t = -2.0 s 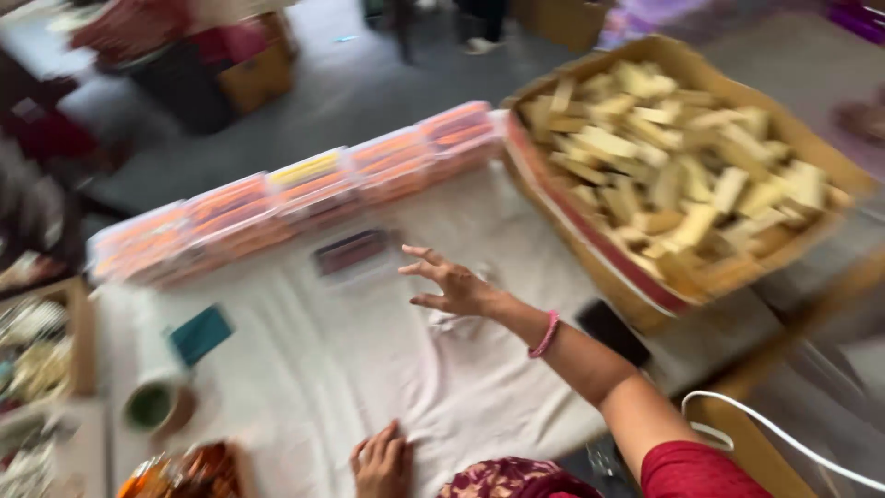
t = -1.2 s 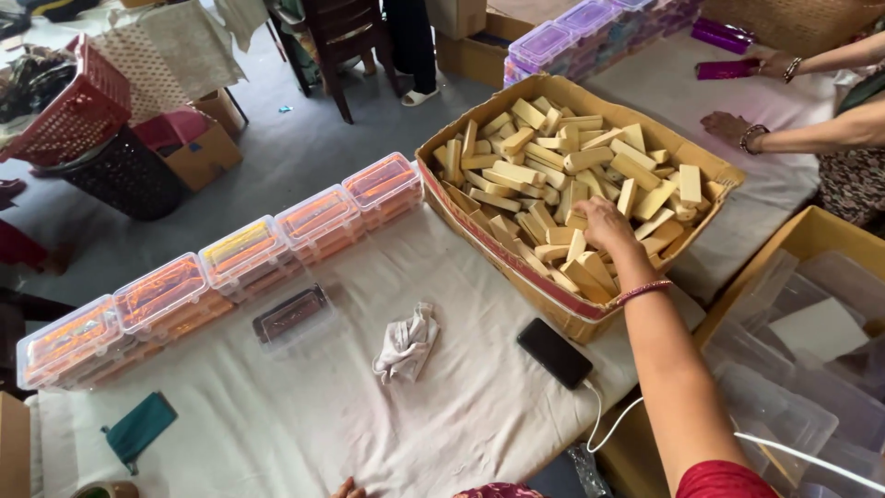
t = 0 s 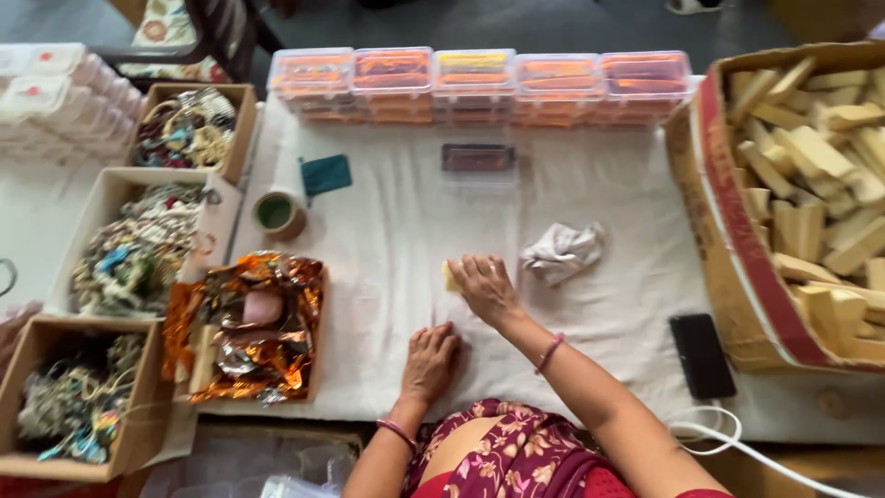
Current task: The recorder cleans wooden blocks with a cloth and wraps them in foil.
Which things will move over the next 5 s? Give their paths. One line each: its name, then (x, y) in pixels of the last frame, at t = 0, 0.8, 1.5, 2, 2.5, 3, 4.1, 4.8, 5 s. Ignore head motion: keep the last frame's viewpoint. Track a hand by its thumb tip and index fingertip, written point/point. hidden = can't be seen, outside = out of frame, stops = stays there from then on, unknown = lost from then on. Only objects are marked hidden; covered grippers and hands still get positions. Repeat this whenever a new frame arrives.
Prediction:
white cloth: (561, 252) (518, 255) (485, 246) (502, 258) (512, 258) (501, 256) (483, 287) (498, 262) (489, 274)
pale wooden block: (451, 274) (484, 279) (457, 291) (461, 284) (470, 280) (489, 290) (464, 290) (470, 290) (443, 270)
pale wooden block: (454, 284) hidden hidden (483, 294) (517, 334) (517, 334) hidden hidden hidden
left hand: (456, 350)/(455, 337) (479, 293)/(480, 274) (472, 280)/(489, 291) (472, 283)/(483, 290) (475, 300)/(475, 272) (480, 283)/(490, 267) (456, 274)/(469, 266) (465, 273)/(475, 273) (450, 275)/(441, 263)
right hand: (458, 289)/(452, 260) (524, 273)/(520, 258) (493, 259)/(498, 239) (513, 257)/(513, 251) (514, 268)/(519, 249) (509, 257)/(507, 242) (486, 297)/(482, 286) (492, 263)/(495, 262) (458, 304)/(475, 259)

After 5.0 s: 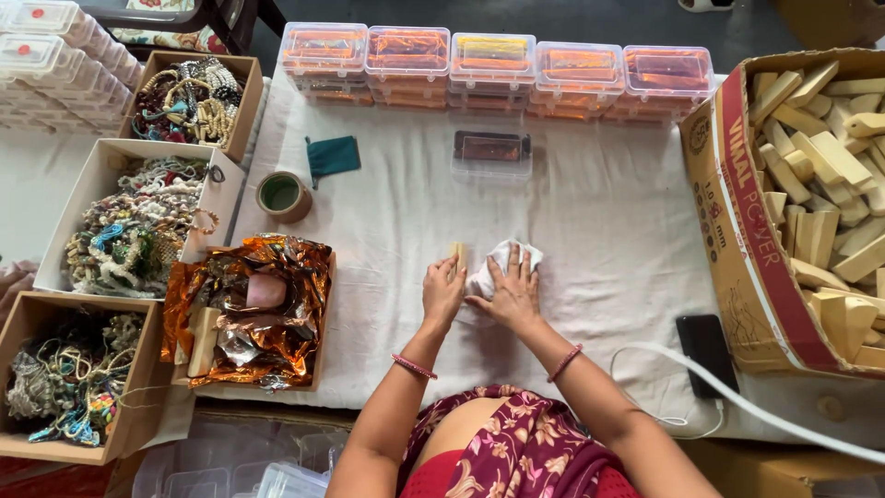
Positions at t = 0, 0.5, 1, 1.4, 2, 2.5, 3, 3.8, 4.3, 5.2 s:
white cloth: (503, 267) (473, 293) (511, 253) (511, 251) (488, 262) (502, 297) (489, 263) (522, 226) (495, 262) (507, 241)
pale wooden block: (456, 260) (449, 265) (449, 265) (449, 265) (449, 265) (446, 262) (468, 278) (498, 285) (481, 270) (500, 266)
pale wooden block: hidden (467, 268) (480, 284) (497, 295) (477, 291) (499, 262) (506, 263) hidden hidden hidden
left hand: (463, 266)/(453, 253) (438, 257)/(478, 257) (478, 267)/(486, 257) (496, 275)/(504, 266) (478, 264)/(493, 255) (494, 259)/(483, 241) (475, 272)/(467, 252) (501, 275)/(497, 259) (466, 265)/(474, 249) (492, 264)/(501, 270)
right hand: (469, 296)/(490, 251) (478, 321)/(469, 305) (525, 260)/(523, 242) (519, 252)/(514, 245) (498, 283)/(496, 271) (499, 272)/(497, 261) (498, 291)/(491, 263) (517, 239)/(518, 223) (498, 277)/(494, 262) (514, 252)/(515, 233)

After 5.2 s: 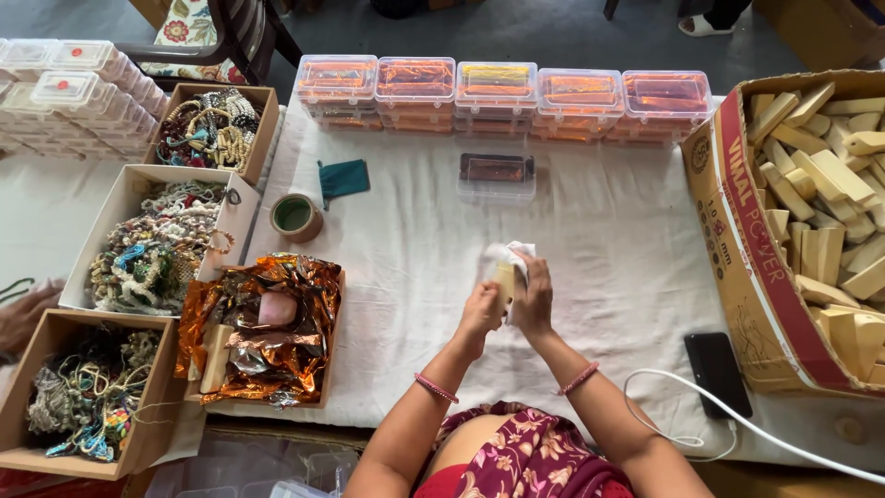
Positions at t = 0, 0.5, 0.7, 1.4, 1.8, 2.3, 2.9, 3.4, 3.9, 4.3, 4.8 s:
white cloth: (509, 259) (516, 263) (514, 280) (496, 276) (517, 268) (489, 289) (483, 287) (528, 292) (513, 288) (546, 295) (534, 292)
pale wooden block: (503, 284) (476, 282) (484, 292) (474, 280) (554, 348) stops
pale wooden block: hidden hidden hidden hidden (505, 309) (477, 277) (481, 285) (484, 291) (504, 321) (526, 322) (529, 299)
left hand: (495, 282)/(504, 288) (485, 289)/(477, 275) (490, 292)/(481, 277) (463, 271)/(487, 260) (509, 300)/(519, 294) (479, 281)/(482, 264) (475, 274)/(486, 266) (504, 321)/(507, 289) (506, 296)/(503, 276) (533, 331)/(527, 298) (537, 314)/(532, 297)
right hand: (516, 270)/(516, 252) (507, 279)/(516, 254) (505, 297)/(512, 265) (492, 306)/(494, 276) (535, 256)/(528, 251) (490, 314)/(485, 294) (481, 323)/(479, 296) (533, 300)/(528, 275) (520, 311)/(507, 285) (565, 301)/(556, 279) (543, 293)/(534, 293)

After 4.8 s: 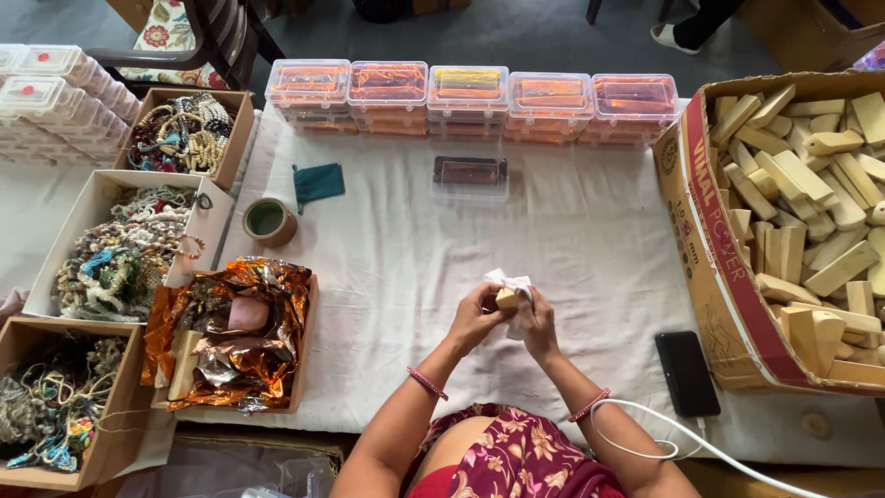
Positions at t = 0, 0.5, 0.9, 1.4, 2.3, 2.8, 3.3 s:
white cloth: (513, 290) (478, 264) (460, 277) (496, 281) (463, 280) (488, 257) (532, 276)
pale wooden block: (507, 297) (488, 297) (473, 297) (455, 298) (481, 272) (489, 278) (496, 283)
left hand: (515, 312)/(510, 295) (461, 274)/(478, 264) (451, 273)/(462, 267) (441, 272)/(463, 280) (475, 284)/(488, 279) (463, 268)/(497, 273) (487, 291)/(483, 285)
right hand: (521, 292)/(513, 291) (472, 304)/(470, 272) (455, 316)/(458, 279) (477, 339)/(487, 290) (469, 308)/(466, 285) (472, 303)/(477, 267) (503, 299)/(521, 275)

